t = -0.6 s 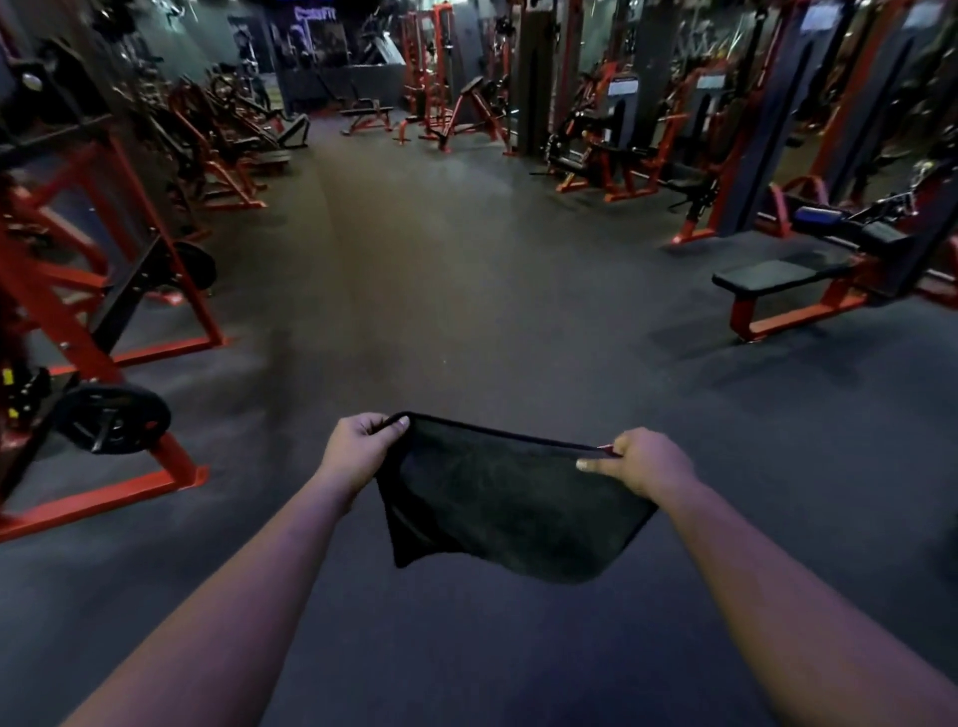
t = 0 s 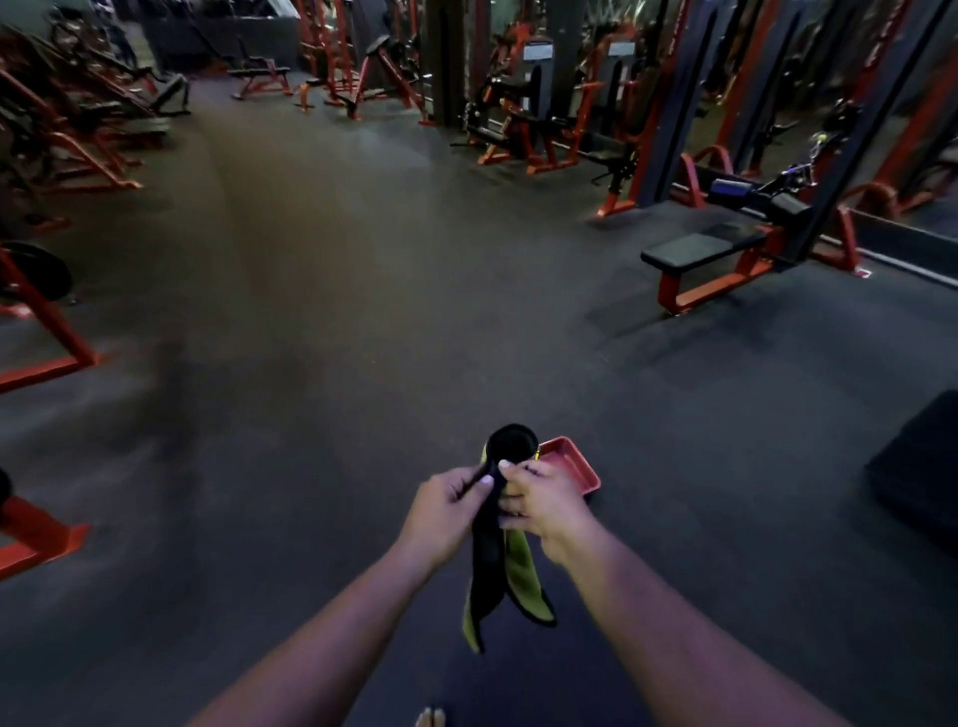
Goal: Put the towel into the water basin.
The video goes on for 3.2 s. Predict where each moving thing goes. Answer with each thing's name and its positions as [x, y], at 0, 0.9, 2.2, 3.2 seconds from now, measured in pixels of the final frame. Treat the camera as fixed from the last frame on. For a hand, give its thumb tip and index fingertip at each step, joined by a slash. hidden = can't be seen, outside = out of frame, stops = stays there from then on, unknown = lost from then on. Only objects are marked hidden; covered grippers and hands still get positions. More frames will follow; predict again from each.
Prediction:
green and black towel: [504, 532] [553, 364] [588, 389] [572, 416]
left hand: [491, 480]/[497, 488] [508, 312]/[516, 305] [567, 396]/[563, 396] [571, 415]/[558, 420]
right hand: [502, 466]/[500, 479] [594, 340]/[610, 325] [611, 388]/[611, 388] [589, 415]/[596, 418]

